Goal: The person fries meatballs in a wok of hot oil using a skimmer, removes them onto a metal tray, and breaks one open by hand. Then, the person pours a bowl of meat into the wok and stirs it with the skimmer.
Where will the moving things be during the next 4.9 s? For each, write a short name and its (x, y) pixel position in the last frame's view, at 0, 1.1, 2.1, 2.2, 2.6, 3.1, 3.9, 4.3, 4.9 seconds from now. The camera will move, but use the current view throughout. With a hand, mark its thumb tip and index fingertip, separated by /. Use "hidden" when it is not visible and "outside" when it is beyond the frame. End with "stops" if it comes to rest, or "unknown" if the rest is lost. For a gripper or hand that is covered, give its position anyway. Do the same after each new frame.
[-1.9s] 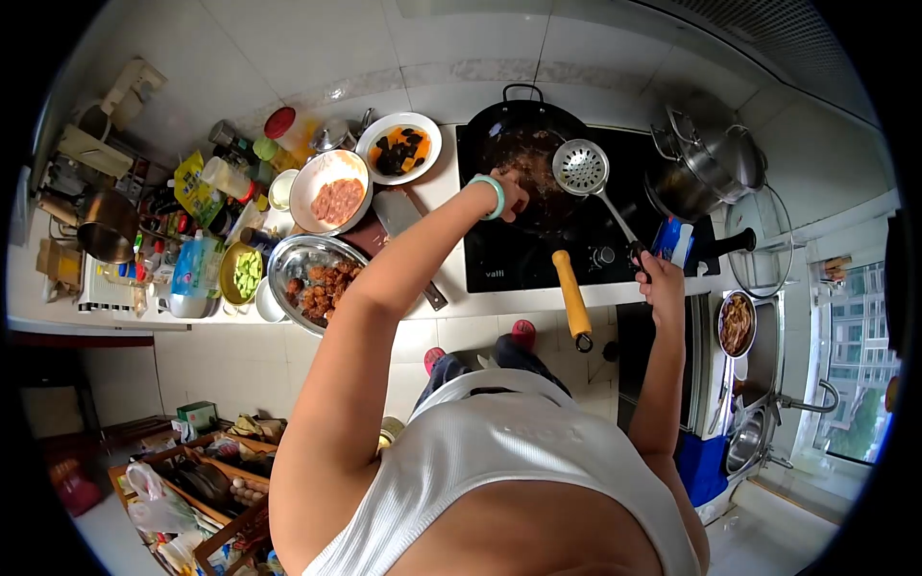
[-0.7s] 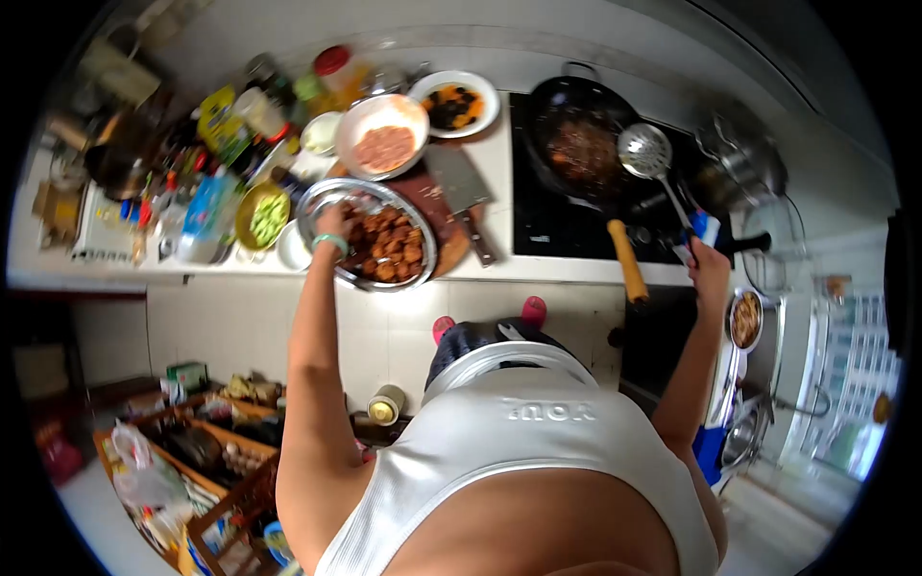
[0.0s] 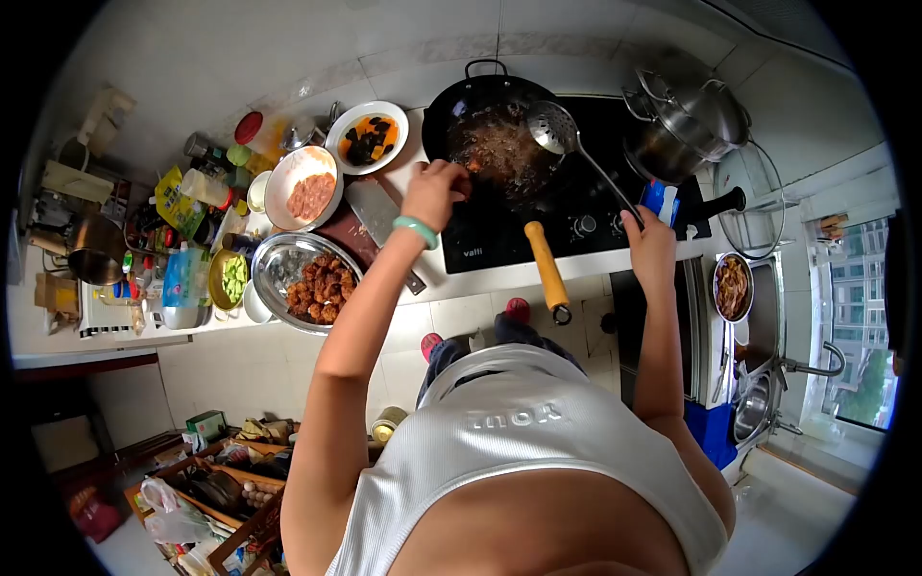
metal skimmer with dark handle: (572, 144) (521, 123) (513, 137) (513, 136) (524, 130) (521, 135) (531, 141) (546, 111) (557, 125)
left hand: (457, 191)/(462, 176) (527, 213)/(535, 213) (520, 227)/(527, 224) (521, 227)/(528, 225) (528, 223)/(533, 222) (524, 223)/(532, 222) (537, 220)/(546, 221) (589, 197)/(590, 193) (398, 332)/(398, 319)
right hand: (628, 212)/(636, 211) (589, 217)/(600, 216) (595, 229)/(592, 225) (595, 230)/(591, 225) (591, 229)/(589, 223) (589, 228)/(589, 222) (600, 221)/(593, 208) (592, 211)/(582, 214) (604, 168)/(614, 164)

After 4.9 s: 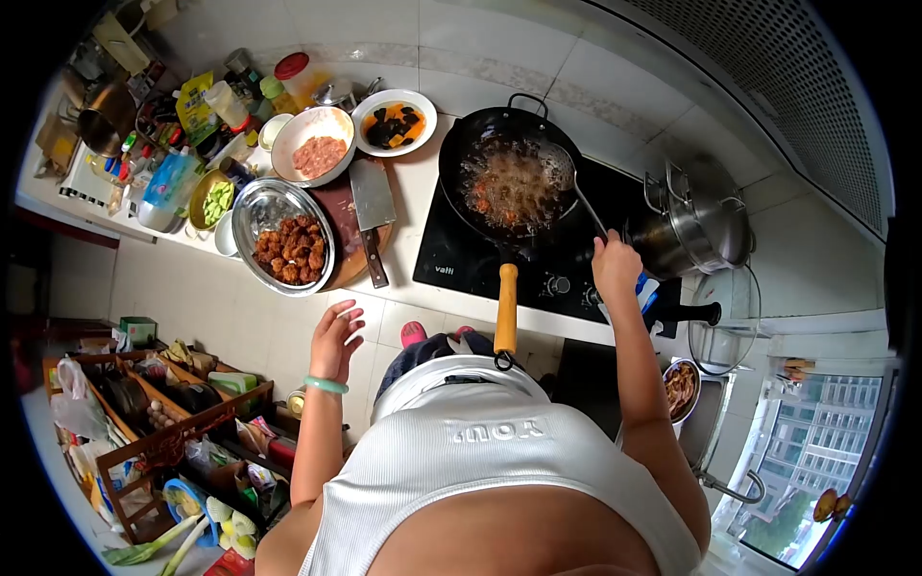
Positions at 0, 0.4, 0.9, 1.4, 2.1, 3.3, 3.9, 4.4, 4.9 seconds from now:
metal skimmer with dark handle: (572, 183) (524, 211) (531, 189) (521, 195) (510, 192) (589, 188) (565, 182) (513, 208) (555, 202)
left hand: (347, 315)/(352, 303) (361, 321)/(366, 309) (364, 314)/(369, 300) (359, 309)/(364, 295) (337, 322)/(341, 309) (332, 308)/(335, 297) (330, 319)/(333, 307) (334, 319)/(337, 307) (341, 319)/(345, 307)
right hand: (599, 239)/(610, 239) (572, 242)/(571, 256) (569, 239)/(570, 244) (573, 269)/(582, 257) (555, 252)/(565, 237) (604, 265)/(607, 271) (590, 238)/(601, 238) (561, 240)/(560, 252) (594, 264)/(600, 266)

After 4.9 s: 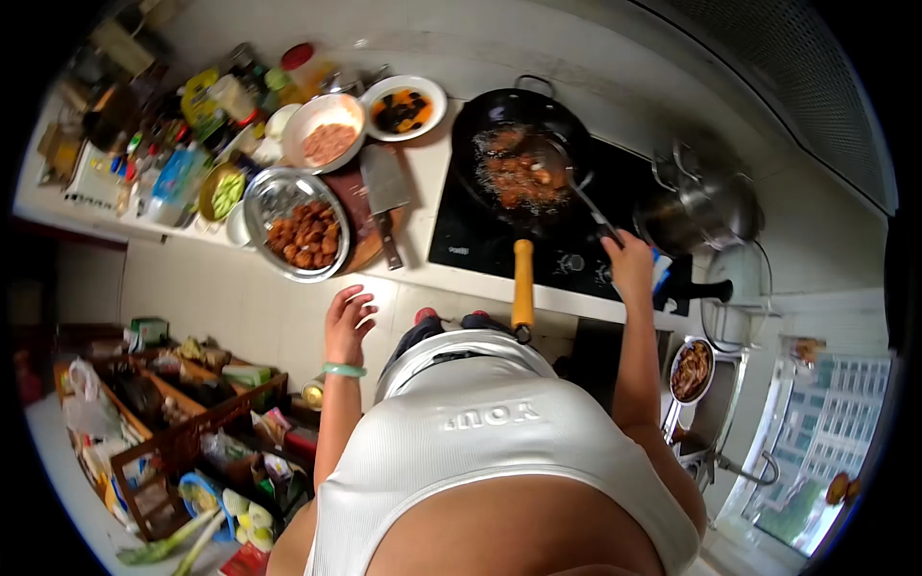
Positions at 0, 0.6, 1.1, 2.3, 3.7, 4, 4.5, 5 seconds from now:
metal skimmer with dark handle: (566, 179) (583, 171) (590, 171) (582, 175) stops
fried meatball: hidden (301, 260) (295, 261) (329, 279) hidden (402, 466) (380, 482) (332, 442)
left hand: (358, 300)/(361, 288) (315, 283)/(309, 277) (308, 262)/(292, 262) (304, 301)/(340, 230) (372, 515)/(486, 448) (362, 508)/(463, 451) (339, 485)/(467, 442) (292, 453)/(418, 393)
right hand: (607, 239)/(613, 241) (618, 243)/(628, 238) stops

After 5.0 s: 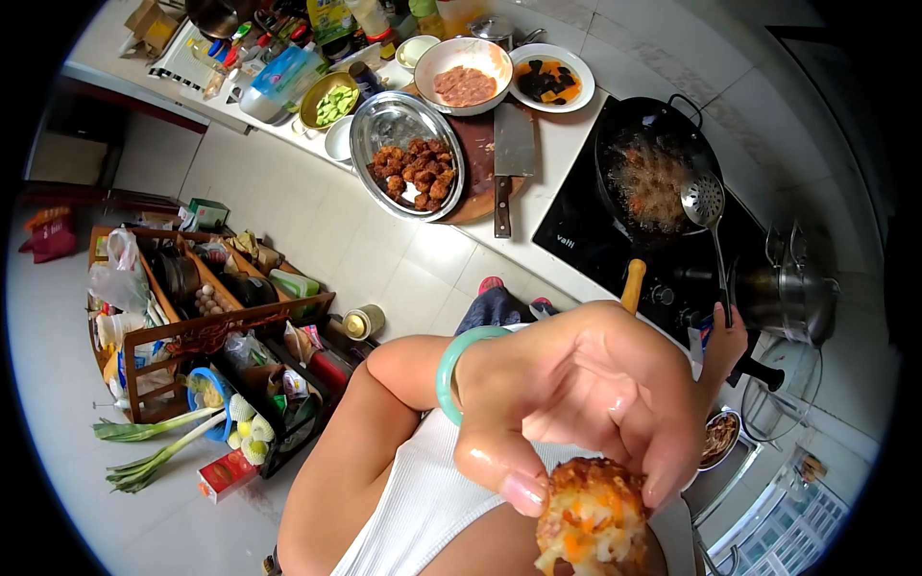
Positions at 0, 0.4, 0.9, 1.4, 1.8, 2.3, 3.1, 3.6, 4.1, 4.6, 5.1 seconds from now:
metal skimmer with dark handle: (712, 225) (711, 221) (712, 219) (709, 216) (708, 218) (710, 224) (712, 221) (719, 223) (723, 211) (665, 216) (680, 209)
fried meatball: (591, 518) (592, 492) (591, 399) (567, 208) (554, 201) (561, 206) (528, 208) (525, 210) (510, 213) (499, 216) (501, 213)
left hand: (481, 504)/(670, 463) (453, 477)/(649, 445) (463, 392)/(615, 342) (538, 226)/(548, 183) (537, 223)/(541, 180) (552, 232)/(544, 189) (512, 215)/(519, 201) (507, 217)/(509, 204) (488, 218)/(487, 221) (476, 224)/(480, 213) (475, 219)/(481, 217)
right hand: (723, 304)/(730, 302) (723, 298)/(727, 298) (723, 298)/(728, 299) (721, 296)/(727, 296) (720, 297)/(724, 298) (719, 300)/(724, 302) (723, 299)/(727, 298) (726, 299)/(732, 300) (719, 277)/(732, 274) (690, 263)/(684, 276) (689, 282)/(688, 287)

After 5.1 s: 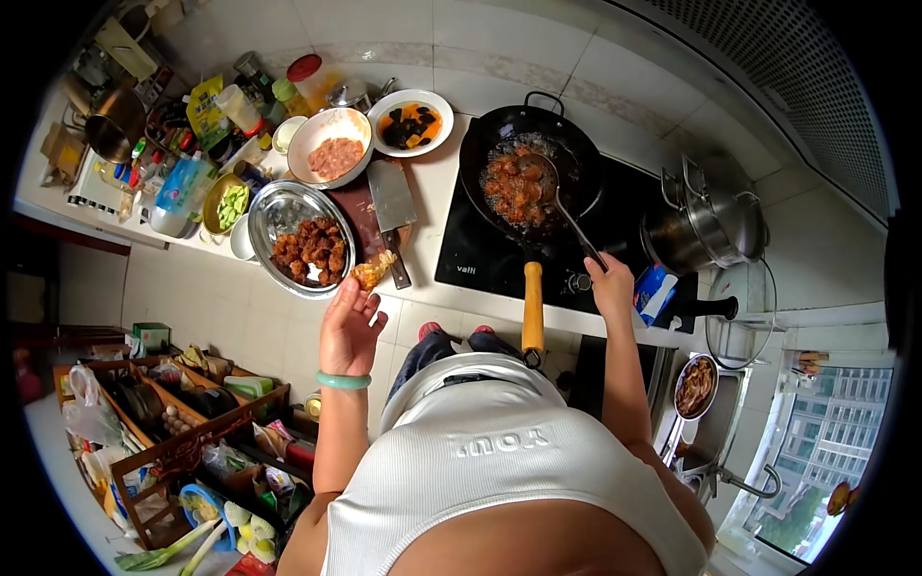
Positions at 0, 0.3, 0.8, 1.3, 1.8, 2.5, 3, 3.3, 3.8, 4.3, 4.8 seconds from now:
metal skimmer with dark handle: (555, 199) (588, 191) (608, 196) (607, 197) (598, 197) (607, 198) (539, 206) (548, 220) (586, 185) (614, 183) (589, 206)
fried meatball: (372, 271) (377, 269) (380, 274) (386, 269) (387, 262) (391, 266) (379, 270) (366, 273) (362, 275) (373, 268) (386, 265)
left hand: (350, 283)/(357, 280) (350, 276)/(362, 279) (357, 285)/(366, 282) (381, 291)/(369, 266) (385, 285)/(369, 260) (376, 284)/(375, 263) (365, 288)/(365, 266) (351, 292)/(355, 268) (340, 290)/(346, 273) (348, 284)/(353, 267) (365, 277)/(370, 256)
right hand: (588, 262)/(591, 267) (616, 265)/(623, 260) (631, 272)/(640, 269) (633, 271)/(640, 269) (631, 267)/(639, 263) (638, 266)/(645, 263) (587, 285)/(598, 274) (576, 276)/(590, 260) (613, 254)/(626, 246) (636, 256)/(648, 250) (621, 273)/(632, 268)

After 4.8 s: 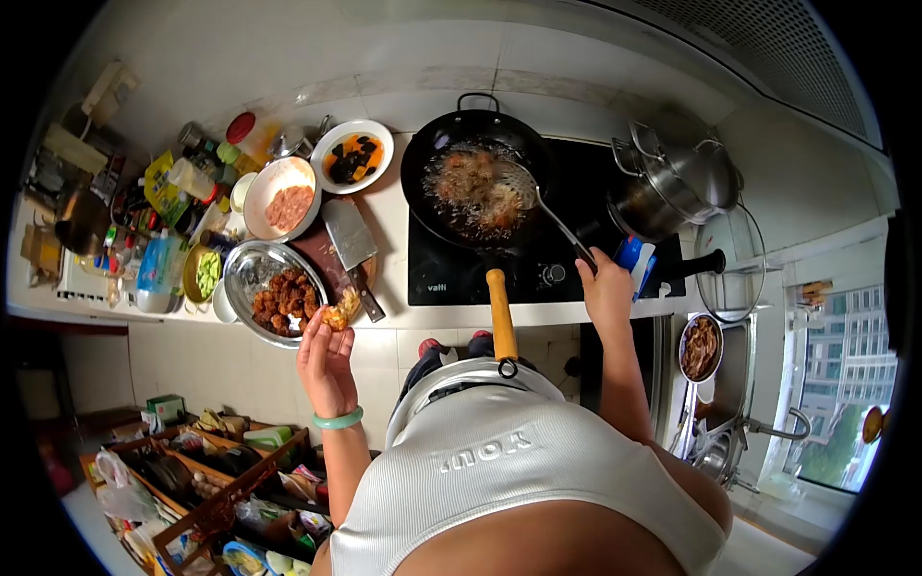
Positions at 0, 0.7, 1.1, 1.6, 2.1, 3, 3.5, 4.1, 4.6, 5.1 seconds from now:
metal skimmer with dark handle: (536, 200) (565, 192) (554, 186) (538, 179) (546, 180) (499, 201) (511, 198) (531, 196) stops
fried meatball: (340, 311) (346, 303) (339, 310) (336, 318) (325, 323) (314, 330) (323, 336) outside (327, 561) (285, 523)
left hand: (322, 328)/(325, 306) (336, 321)/(329, 301) (337, 331)/(323, 311) (332, 335)/(323, 318) (320, 340)/(311, 324) (305, 352)/(288, 331) (315, 366)/(305, 330) (326, 573)/(381, 564) (295, 573)/(362, 560) (259, 534)/(310, 519)
right hand: (584, 260)/(596, 252) (603, 267)/(615, 256) (595, 257)/(606, 247) (587, 247)/(596, 237) (590, 247)/(598, 240) (539, 234)/(544, 248) (561, 250)/(571, 244) (580, 259)/(588, 254) (582, 250)/(588, 248) (580, 248)/(588, 245)

